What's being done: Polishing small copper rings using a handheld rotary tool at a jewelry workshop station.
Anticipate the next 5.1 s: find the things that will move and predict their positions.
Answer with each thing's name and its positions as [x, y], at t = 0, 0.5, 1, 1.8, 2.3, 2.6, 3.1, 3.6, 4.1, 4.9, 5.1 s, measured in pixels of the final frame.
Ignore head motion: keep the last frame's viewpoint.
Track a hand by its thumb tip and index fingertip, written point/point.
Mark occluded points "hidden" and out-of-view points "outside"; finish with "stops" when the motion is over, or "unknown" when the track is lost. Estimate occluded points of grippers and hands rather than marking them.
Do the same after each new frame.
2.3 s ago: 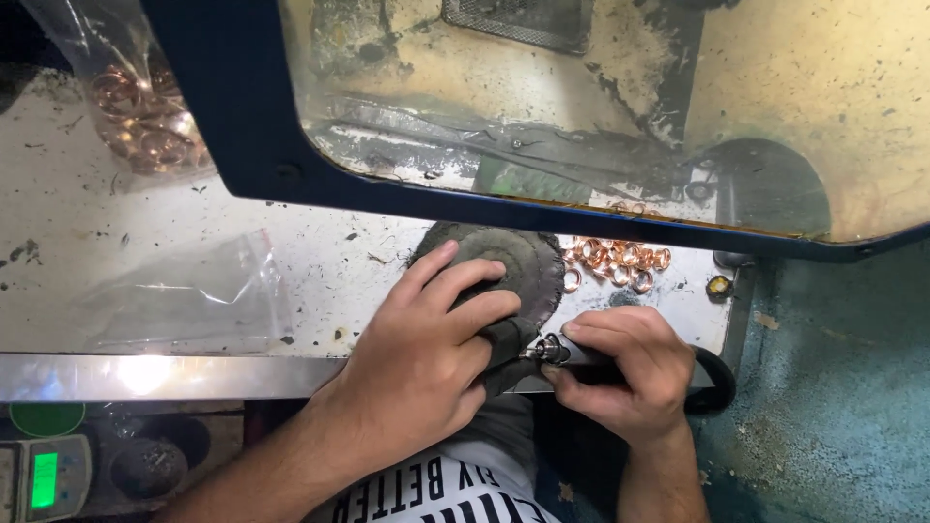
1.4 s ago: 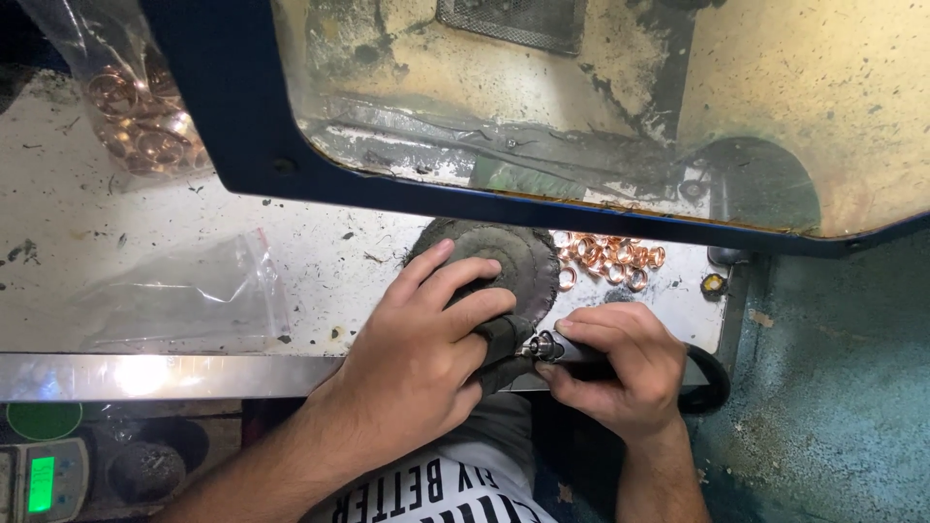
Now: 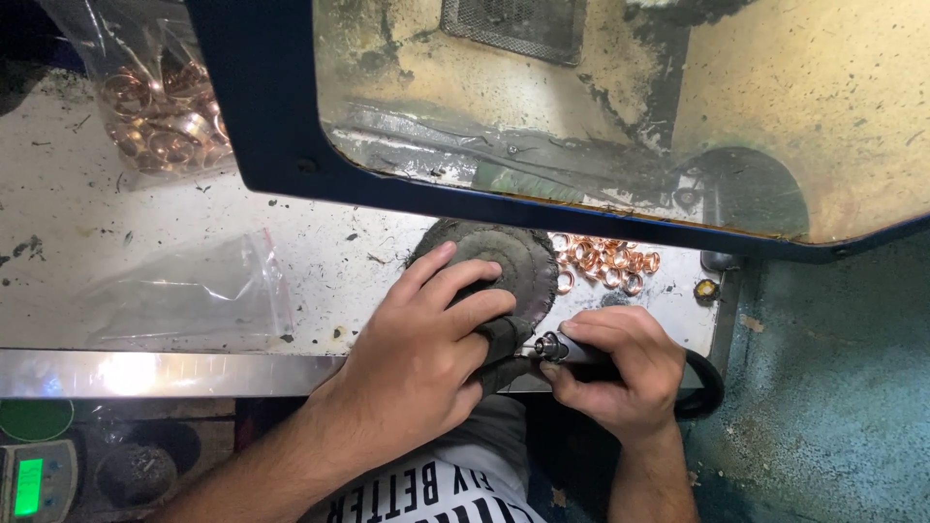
handheld rotary tool: [581, 353] [580, 353] [582, 354] [579, 352] [577, 352] [577, 352] [628, 342] [619, 344] [577, 351] stops
right hand: [544, 354]/[569, 329] [540, 354]/[568, 328] [542, 358]/[569, 328] [541, 358]/[569, 328] [541, 356]/[565, 329] [539, 357]/[565, 329] [584, 339]/[634, 320] [582, 342]/[624, 322] [542, 358]/[569, 329] [538, 359]/[567, 329] [543, 360]/[578, 331]

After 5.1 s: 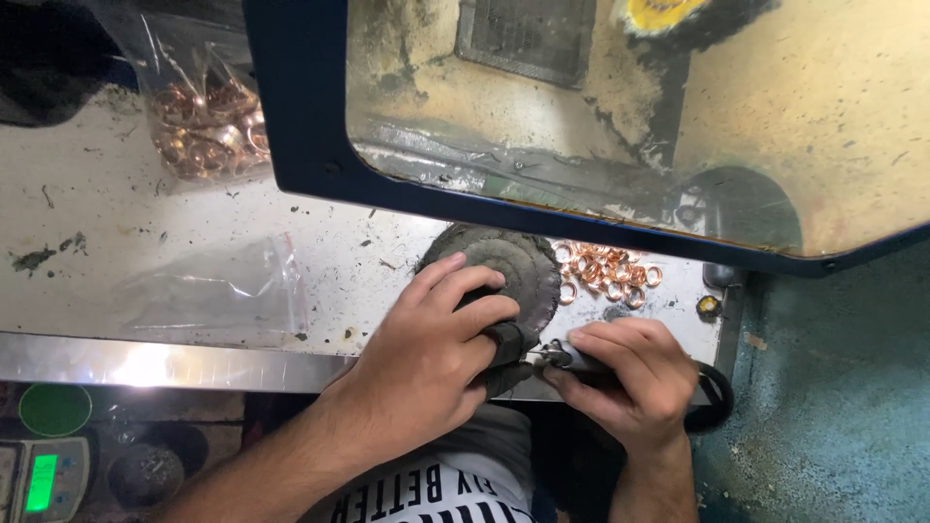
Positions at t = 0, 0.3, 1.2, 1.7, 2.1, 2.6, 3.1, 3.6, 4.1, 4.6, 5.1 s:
handheld rotary tool: [586, 362] [646, 337] [660, 348] [660, 348] [670, 345] [743, 347] [710, 297] [576, 343] [617, 341] stops
copper ring: [530, 359] [490, 335] [385, 274] [389, 248] stops
empty clear zip bag: [215, 289] [215, 289] [215, 289] [126, 283] [54, 271] [98, 257] stops
left hand: [478, 378]/[482, 364] [483, 382]/[479, 367] [360, 316]/[351, 297] [339, 376]/[301, 291] [259, 367]/[192, 301] [472, 394]/[475, 316] [481, 393]/[477, 329] [498, 407]/[461, 354] [534, 373]/[498, 356] [486, 379]/[487, 357] [521, 378]/[491, 355]
right hand: [546, 365]/[581, 337] [613, 339]/[655, 320] [623, 341]/[658, 321] [624, 342]/[660, 319] [635, 341]/[671, 323] [701, 327]/[739, 317] [669, 294]/[709, 286] [534, 346]/[549, 308] [555, 347]/[598, 300] [535, 359]/[591, 305] [538, 358]/[597, 312]

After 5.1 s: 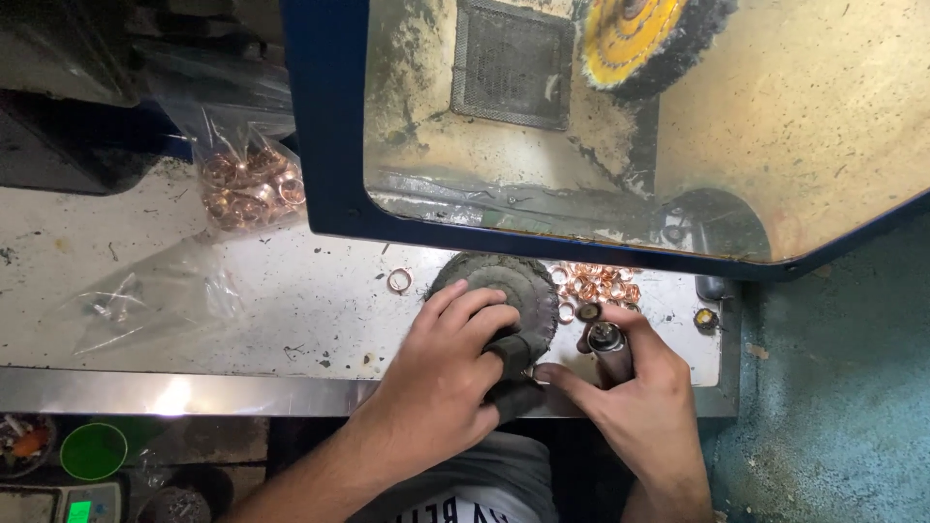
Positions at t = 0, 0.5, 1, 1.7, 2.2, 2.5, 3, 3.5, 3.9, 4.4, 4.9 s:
handheld rotary tool: [612, 353] [605, 352] [627, 309] [605, 298] [618, 355] [590, 371] [582, 371] stops
left hand: [523, 389]/[494, 370] [496, 385]/[493, 369] [531, 387]/[499, 371] [530, 388]/[494, 374] [483, 391]/[485, 374] stops
right hand: [540, 373]/[592, 327] [534, 373]/[591, 320] [597, 304]/[637, 280] [582, 297]/[612, 280] [590, 360]/[622, 340] [556, 377]/[586, 352] [547, 378]/[576, 352] stops

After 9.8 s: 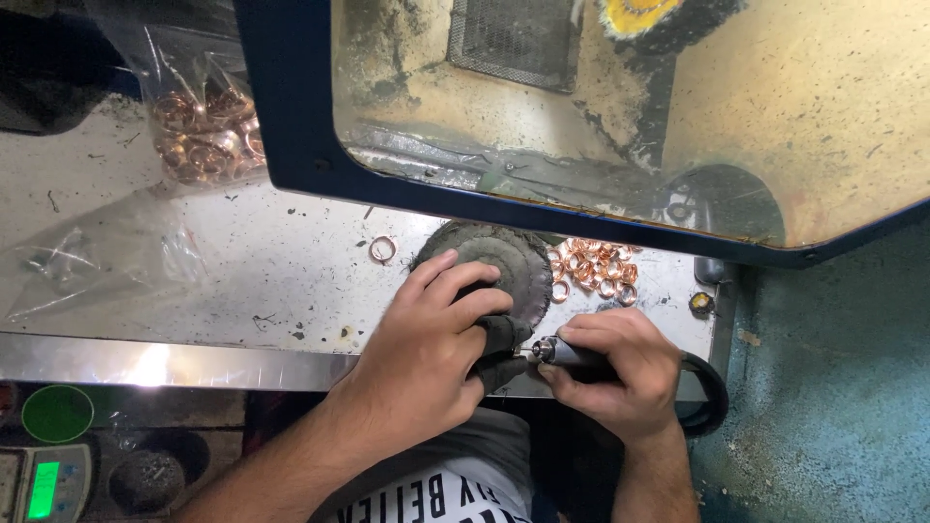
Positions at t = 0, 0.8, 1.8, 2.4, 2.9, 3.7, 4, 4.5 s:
handheld rotary tool: [575, 354] [574, 355] [637, 338] [629, 334] [635, 341] [661, 329] [698, 286] [695, 262]
copper ring: [520, 353] [519, 352] [514, 352] [521, 344] [419, 300] [388, 254] stops
left hand: [464, 369]/[467, 361] [466, 368]/[471, 359] [472, 366]/[474, 361] [472, 366]/[466, 357] [452, 322]/[414, 256] [393, 371]/[376, 313] [454, 391]/[456, 329] [465, 395]/[453, 336]
right hand: [539, 360]/[566, 334] [539, 364]/[565, 335] [598, 344]/[648, 322] [599, 338]/[637, 321] [600, 336]/[636, 319] [632, 324]/[670, 315] [666, 275]/[695, 282] [665, 254]/[692, 236]

